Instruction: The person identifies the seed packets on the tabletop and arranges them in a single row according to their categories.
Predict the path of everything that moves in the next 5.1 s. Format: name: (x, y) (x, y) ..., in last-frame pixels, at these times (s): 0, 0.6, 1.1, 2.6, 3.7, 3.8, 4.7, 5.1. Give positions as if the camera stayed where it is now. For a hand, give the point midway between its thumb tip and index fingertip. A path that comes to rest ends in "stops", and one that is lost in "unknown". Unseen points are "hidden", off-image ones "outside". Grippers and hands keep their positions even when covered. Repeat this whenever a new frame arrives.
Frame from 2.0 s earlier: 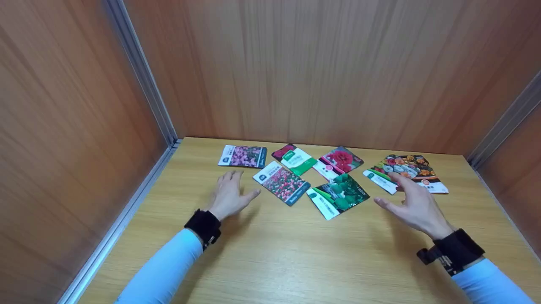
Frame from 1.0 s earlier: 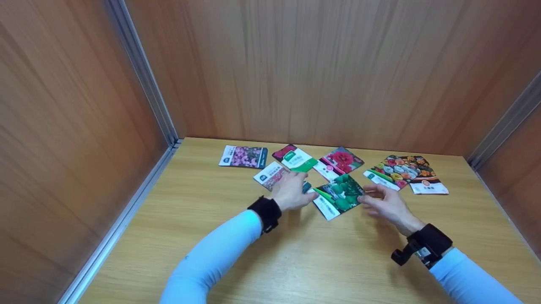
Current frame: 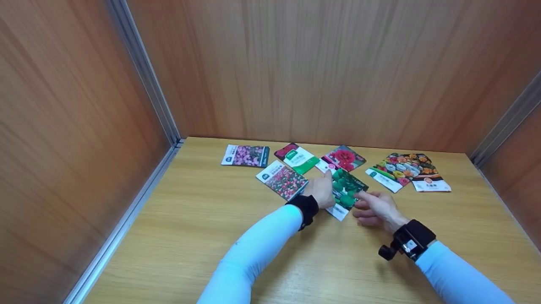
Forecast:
green leafy plant seed packet: (345, 193) (348, 194) (340, 193) (301, 207) (219, 208) (213, 208) (209, 213) (201, 215)
left hand: (327, 188) (330, 191) (323, 185) (286, 195) (202, 197) (197, 199) (186, 208) (229, 176)
right hand: (357, 195) (350, 197) (346, 194) (328, 206) (337, 205) (337, 206) (334, 200) (328, 194)

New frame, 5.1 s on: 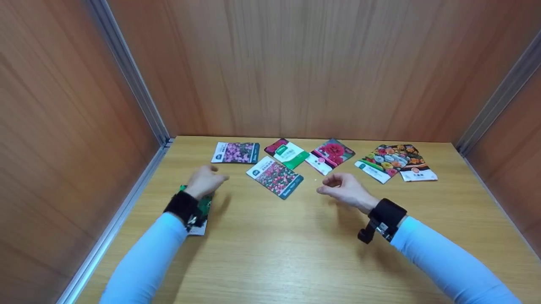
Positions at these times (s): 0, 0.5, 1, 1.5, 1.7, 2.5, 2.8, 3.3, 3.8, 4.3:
red and pink flower-field seed packet: (275, 177) (275, 177) (275, 177) (277, 177) (277, 177) (274, 174) (274, 176) (270, 173) (261, 185) (253, 197)
left hand: (219, 173) (259, 162) (253, 156) (255, 153) (252, 154) (261, 171) (261, 170) (256, 171) (248, 187) (236, 197)
right hand: (317, 187) (308, 173) (299, 170) (293, 173) (290, 176) (288, 180) (290, 180) (284, 170) (274, 178) (263, 197)

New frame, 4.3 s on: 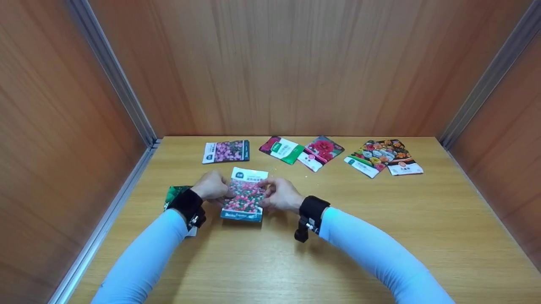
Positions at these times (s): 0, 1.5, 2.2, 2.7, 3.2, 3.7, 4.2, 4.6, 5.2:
red and pink flower-field seed packet: (245, 195) (224, 210) stops
purple flower seed packet: (227, 151) (227, 151) (227, 151) (227, 151) (227, 151) (226, 151) (229, 153) (232, 159) (239, 159)
left hand: (228, 196) (202, 215) (206, 203) (214, 163) (236, 152) (250, 163) (246, 163) (233, 161) (229, 160)
right hand: (255, 195) (257, 203) (265, 200) (268, 195) (266, 195) (271, 197) (266, 201) (268, 202) (271, 205)

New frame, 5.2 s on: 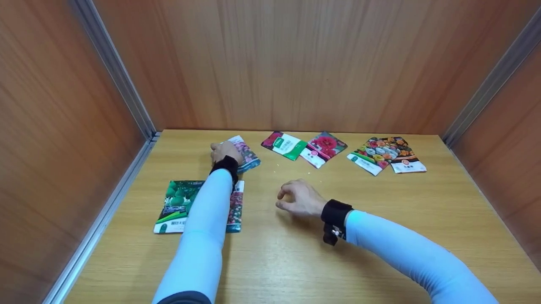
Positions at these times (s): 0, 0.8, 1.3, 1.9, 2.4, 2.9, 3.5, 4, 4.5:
purple flower seed packet: (242, 155) (246, 146) (267, 152) (282, 171) (275, 184) (268, 202) (265, 206) stops
left hand: (231, 155) (233, 148) (253, 154) (270, 173) (256, 190) (249, 204) (246, 206) (246, 203) (250, 198)
right hand: (274, 202) (285, 192) (288, 173) (289, 169) (281, 180) (277, 198) (275, 204) (277, 202) (286, 190)

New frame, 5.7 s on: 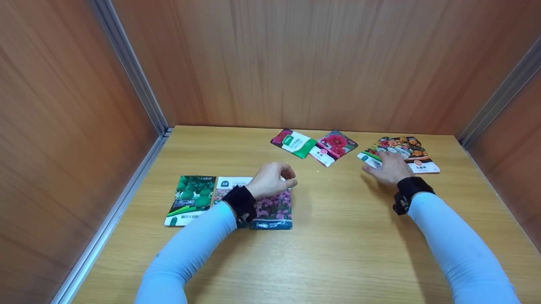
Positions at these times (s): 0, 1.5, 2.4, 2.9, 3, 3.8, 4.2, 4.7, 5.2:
multicolored flower seed packet: (383, 152) (379, 170) (362, 165) (354, 170) (352, 172) (326, 186) (319, 195) (315, 203) (315, 205)
left hand: (292, 181) (334, 169) (344, 167) (334, 168) (334, 171) (305, 186) (297, 193) (291, 201) (292, 202)
right hand: (367, 159) (381, 177) (366, 175) (361, 171) (359, 172) (336, 187) (328, 195) (324, 203) (325, 204)

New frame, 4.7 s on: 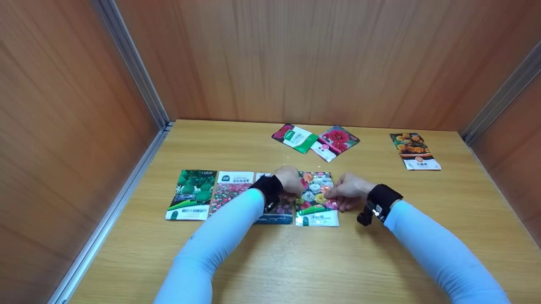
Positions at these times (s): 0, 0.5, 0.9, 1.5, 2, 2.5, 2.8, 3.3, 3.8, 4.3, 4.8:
large magenta flower seed packet: (335, 144) (335, 144) (335, 144) (335, 144) (335, 141) (332, 142) (330, 142) (335, 145) (334, 138) (331, 151) (344, 163)
left hand: (292, 196) (293, 197) (293, 185) (306, 154) (328, 163) (326, 172) (324, 174) (324, 163) (316, 152) (314, 148) (325, 160)
right hand: (325, 198) (326, 199) (324, 185) (347, 145) (343, 145) (339, 145) (333, 145) (333, 151) (339, 145) (338, 155) (352, 167)

